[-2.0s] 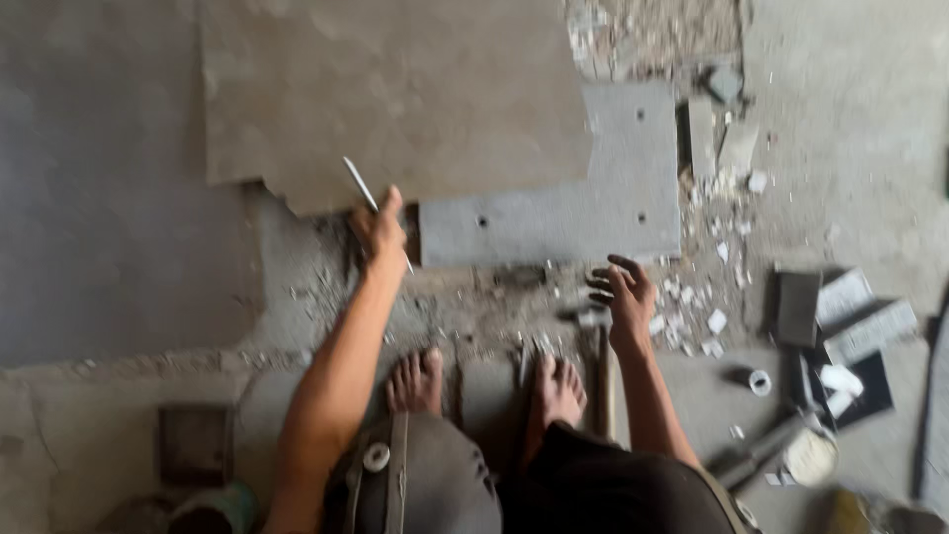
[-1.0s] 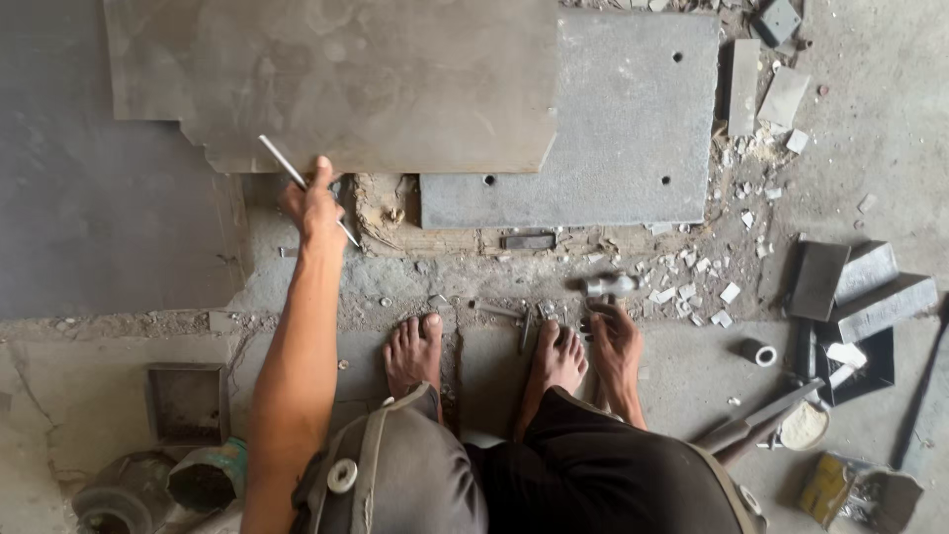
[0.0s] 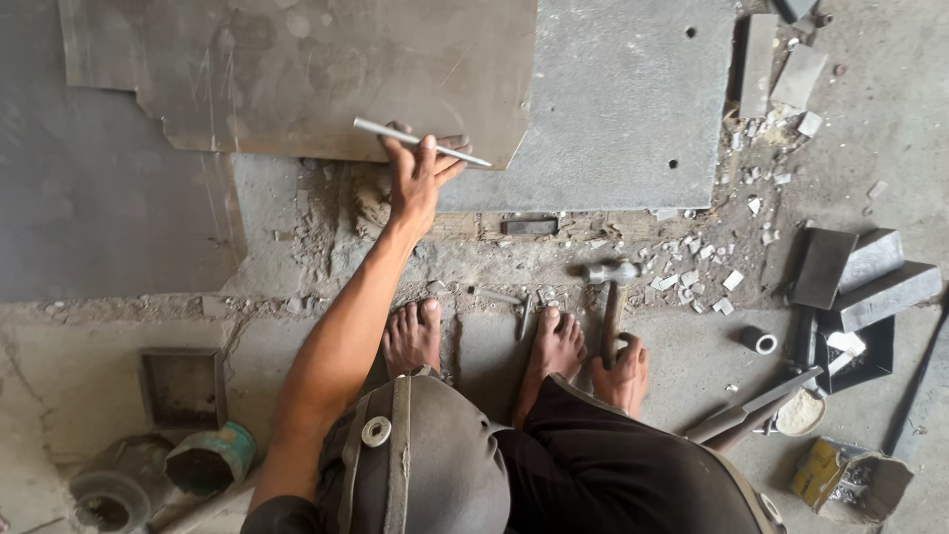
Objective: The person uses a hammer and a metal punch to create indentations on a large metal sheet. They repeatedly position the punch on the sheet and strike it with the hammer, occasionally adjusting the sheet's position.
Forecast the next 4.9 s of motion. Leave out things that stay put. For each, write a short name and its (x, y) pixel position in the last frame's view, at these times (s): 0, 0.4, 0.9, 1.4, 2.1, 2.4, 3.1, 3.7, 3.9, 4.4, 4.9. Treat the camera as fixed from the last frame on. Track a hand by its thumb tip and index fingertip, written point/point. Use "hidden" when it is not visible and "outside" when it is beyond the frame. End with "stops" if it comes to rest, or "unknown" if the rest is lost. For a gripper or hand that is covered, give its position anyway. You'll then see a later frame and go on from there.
large notched metal sheet: (304, 77) (315, 78) (315, 78) (315, 78) (315, 78) (315, 78) (325, 81) (411, 91) (415, 94) (405, 98) (415, 101)
ball-peen hammer with wooden handle: (611, 316) (629, 296) (611, 208) (603, 228) (532, 192) (544, 204) (586, 249) (586, 249) (586, 251) (590, 262) (762, 359)
thin pointed metal punch: (421, 142) (465, 138) (510, 152) (497, 143) (465, 114) (459, 118) (250, 172) (364, 201) (369, 204) (420, 144) (496, 142)
left hand: (426, 138)/(380, 121) (483, 143)/(475, 123) (506, 157)/(525, 143) (497, 152)/(501, 134) (479, 119)/(473, 107) (472, 121)/(468, 110) (268, 148)/(274, 157) (384, 180)/(387, 195) (387, 186)/(393, 198) (428, 133)/(408, 123) (495, 151)/(501, 153)
right hand: (601, 362)/(625, 338) (609, 360)/(624, 332) (631, 305)/(649, 259) (616, 315)/(636, 269) (548, 249)/(563, 220) (550, 255)/(564, 236) (582, 297)/(594, 283) (578, 296)/(591, 282) (579, 297)/(593, 282) (585, 313)/(602, 290) (669, 349)/(683, 307)

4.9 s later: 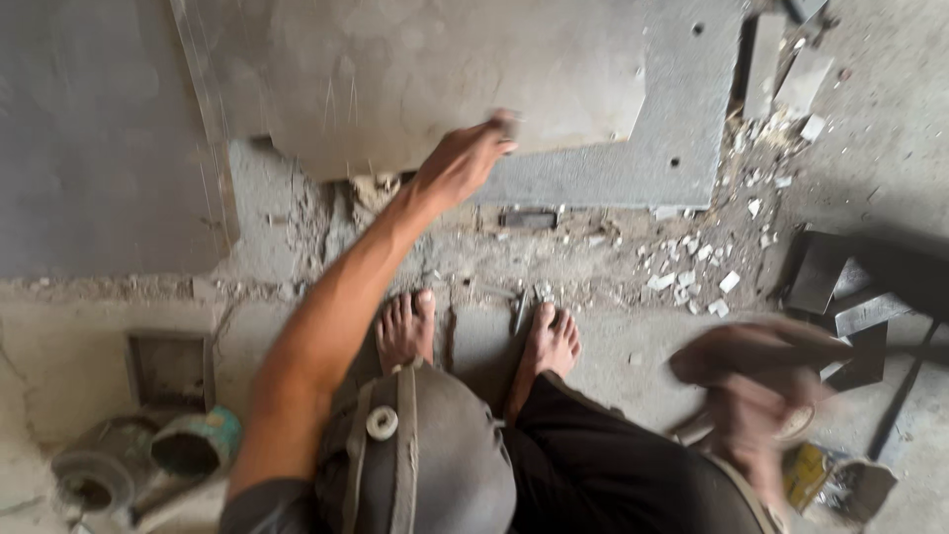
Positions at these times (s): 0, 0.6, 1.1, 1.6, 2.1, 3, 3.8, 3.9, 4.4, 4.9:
large notched metal sheet: (415, 80) (415, 80) (415, 80) (415, 80) (434, 80) (488, 76) stops
ball-peen hammer with wooden handle: (764, 349) (622, 226) (581, 217) (545, 193) (573, 225) (570, 227) (864, 387) (868, 379) (600, 200) (635, 240)
thin pointed metal punch: (503, 129) (466, 144) (462, 107) (464, 106) (308, 167) (376, 143) (504, 126) (527, 139) (513, 150) (494, 134)
left hand: (502, 138)/(507, 140) (481, 153)/(485, 140) (479, 106)/(478, 96) (472, 114)/(464, 102) (336, 173)/(336, 185) (390, 145)/(396, 157) (494, 140)/(496, 143) (504, 142)/(523, 129) (501, 155)/(528, 143) (532, 174)/(550, 157)
right hand: (672, 338)/(686, 297) (617, 307)/(628, 275) (582, 276)/(602, 242) (558, 242)/(569, 225) (571, 274)/(582, 260) (569, 277)/(584, 259) (771, 400)/(715, 383) (716, 356)/(706, 343) (621, 292)/(635, 243) (627, 314)/(651, 273)

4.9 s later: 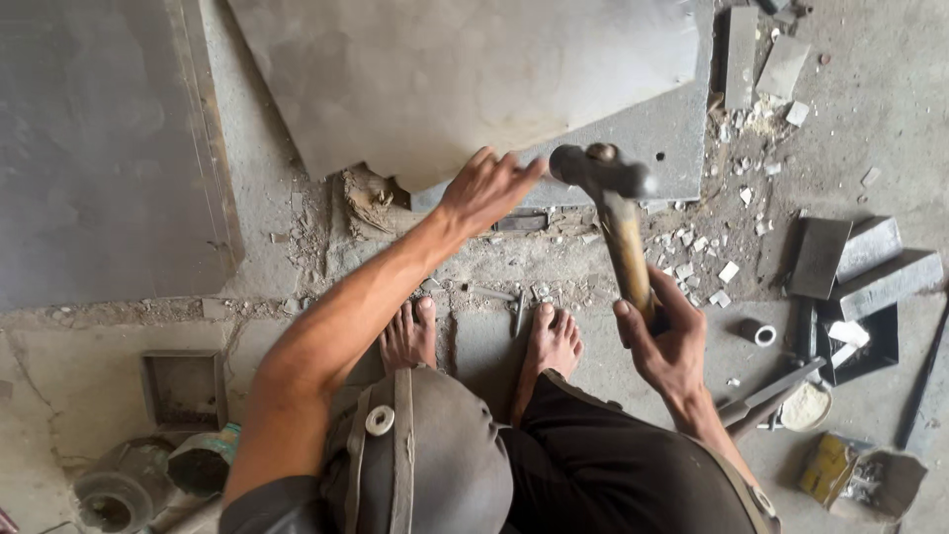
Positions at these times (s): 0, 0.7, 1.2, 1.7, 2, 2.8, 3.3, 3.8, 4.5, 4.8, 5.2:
large notched metal sheet: (457, 77) (457, 77) (476, 78) (505, 62) (508, 62) (496, 71) (511, 63) stops
ball-peen hammer with wooden handle: (621, 230) (552, 197) (592, 237) (592, 235) (595, 234) (596, 246) (721, 218) (572, 197) (585, 217) (572, 214) (577, 211)
thin pointed metal punch: (478, 136) (447, 114) (308, 158) (348, 135) (355, 136) (420, 125) (512, 147) (502, 145) (465, 101) (469, 105) (381, 105)
left hand: (520, 172)/(536, 155) (467, 120)/(457, 104) (324, 163)/(320, 166) (378, 134)/(375, 144) (383, 135)/(376, 154) (426, 122)/(410, 104) (491, 152)/(509, 142) (487, 150)/(513, 129) (473, 105)/(475, 88) (478, 112)/(476, 105) (410, 116)/(395, 103)
right hand: (617, 304)/(640, 261) (557, 248)/(569, 218) (586, 281)/(596, 269) (587, 281)/(599, 268) (587, 281)/(602, 267) (589, 297)/(599, 281) (662, 296)/(673, 262) (610, 280)/(623, 238) (588, 273)/(607, 238) (568, 256)/(586, 223) (578, 263)/(587, 255)

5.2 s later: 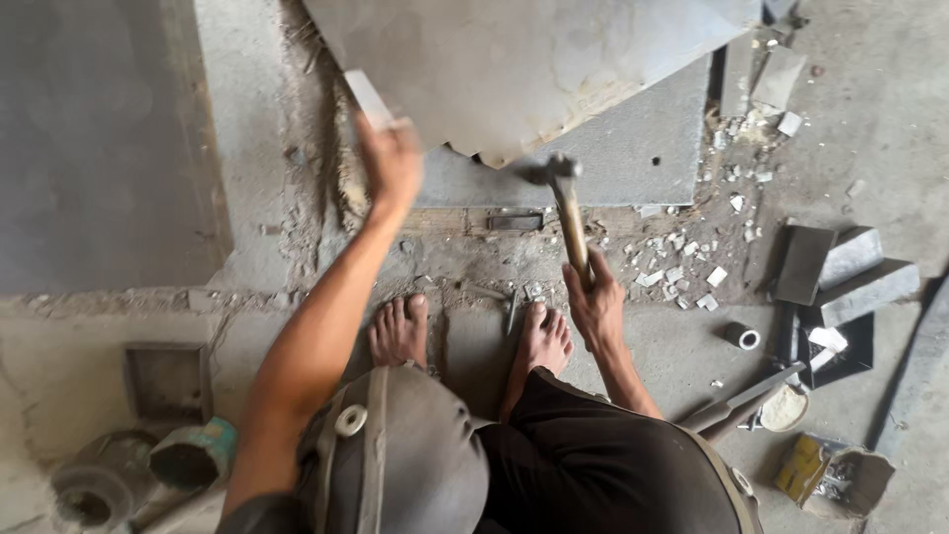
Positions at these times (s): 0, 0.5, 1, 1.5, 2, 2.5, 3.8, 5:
large notched metal sheet: (512, 65) (510, 68) (513, 60) (512, 53) (508, 67) (481, 64) stops
ball-peen hammer with wooden handle: (569, 218) (550, 212) (501, 171) (492, 162) (553, 180) (583, 203) (613, 213) (705, 230)
thin pointed metal punch: (375, 111) (380, 136) (382, 134) (383, 135) (380, 139) (332, 131) (439, 240) (439, 240)
short flat steel chisel: (515, 223) (515, 223) (515, 223) (515, 223) (515, 223) (515, 223) (443, 150) (464, 124)
left hand: (404, 122)/(389, 109) (409, 140)/(374, 133) (415, 141)/(375, 133) (414, 136)/(372, 126) (409, 145)/(371, 136) (356, 128)/(328, 128) (450, 163)/(461, 152) (476, 138)/(475, 121)
right hand: (570, 269)/(579, 261) (556, 264)/(570, 241) (522, 222)/(532, 204) (516, 214)/(526, 189) (558, 229)/(572, 211) (583, 247)/(575, 242) (587, 243)/(596, 225) (642, 290)/(653, 281)

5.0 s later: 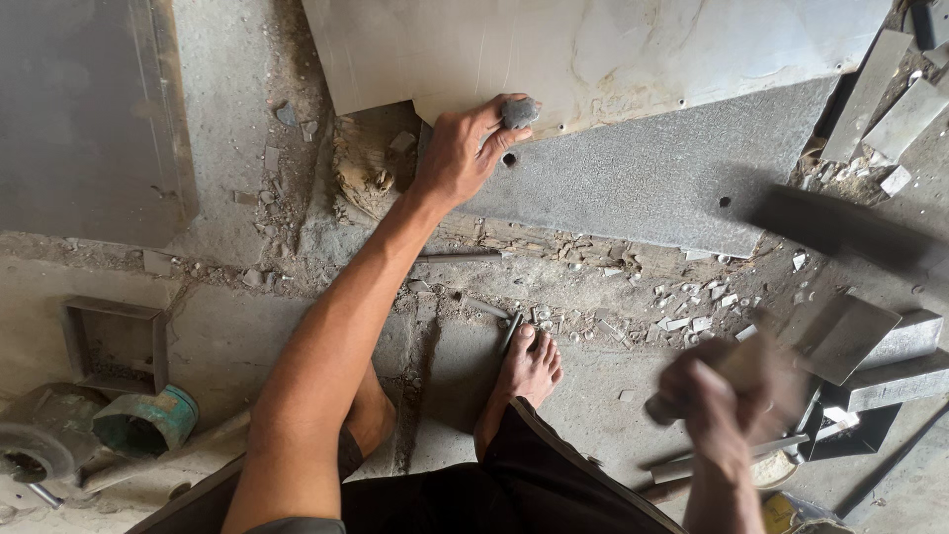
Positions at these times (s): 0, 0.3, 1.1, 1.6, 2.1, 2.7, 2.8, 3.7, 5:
ball-peen hammer with wooden handle: (778, 304) (794, 328) (702, 250) (601, 168) (606, 328) (595, 324) (595, 324) (595, 324) (595, 297)
short flat steel chisel: (517, 114) (522, 121) (504, 87) (526, 103) (448, 276) stops
left hand: (525, 124)/(529, 101) (523, 129)/(530, 105) (512, 102)/(517, 84) (537, 106)/(545, 84) (474, 139)/(506, 64) (470, 154)/(503, 46) (468, 153)/(501, 49) (465, 144)/(500, 42) (480, 147)/(508, 107)
right hand: (681, 352)/(695, 341) (662, 287)/(680, 245) (670, 325)/(688, 295) (635, 269)/(647, 232) (612, 281)/(622, 261) (515, 119)/(503, 110) (515, 119)/(509, 112) (520, 133)/(510, 129) (580, 329)/(617, 311)

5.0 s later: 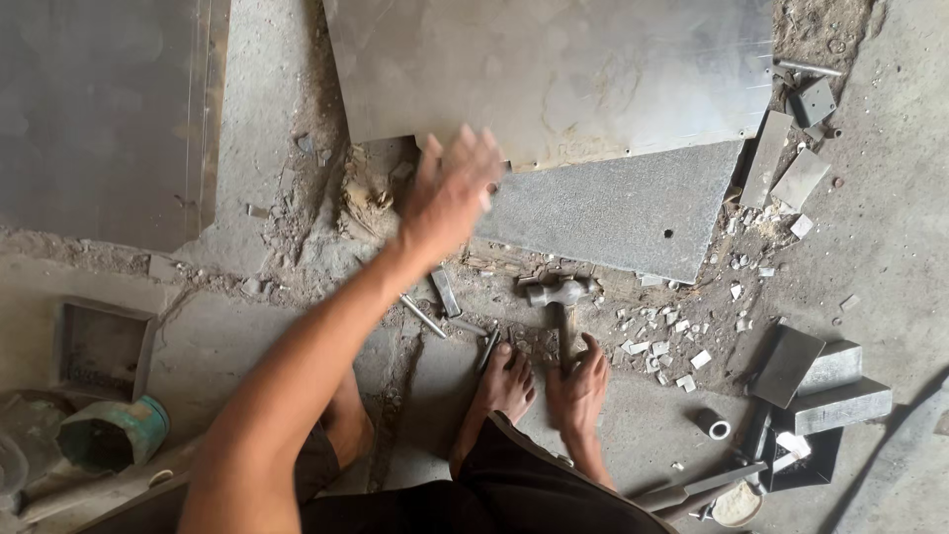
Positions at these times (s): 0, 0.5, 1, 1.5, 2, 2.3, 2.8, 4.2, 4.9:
large notched metal sheet: (546, 77) (546, 77) (546, 77) (546, 77) (573, 37) (567, 35) (433, 49) (316, 76) (336, 76)
ball-peen hammer with wooden handle: (568, 329) (557, 204) (539, 199) (538, 253) (574, 334) stops
thin pointed metal punch: (420, 313) (420, 313) (420, 313) (420, 313) (420, 313) (420, 313) (420, 313) (342, 105) (406, 113)
left hand: (474, 188)/(498, 157) (467, 170)/(489, 111) (469, 172)/(488, 114) (440, 131)/(448, 92) (433, 169)/(429, 163) (451, 152)/(449, 176) (487, 203)/(494, 211) (351, 123)/(333, 105) (419, 135)/(413, 127)
right hand: (555, 358)/(588, 340) (559, 258)/(585, 216) (542, 245)/(558, 205) (537, 298)/(556, 255) (610, 275)/(595, 266) (580, 214)/(573, 223) (621, 150)/(609, 154) (549, 147)/(552, 140) (558, 148)/(560, 141)

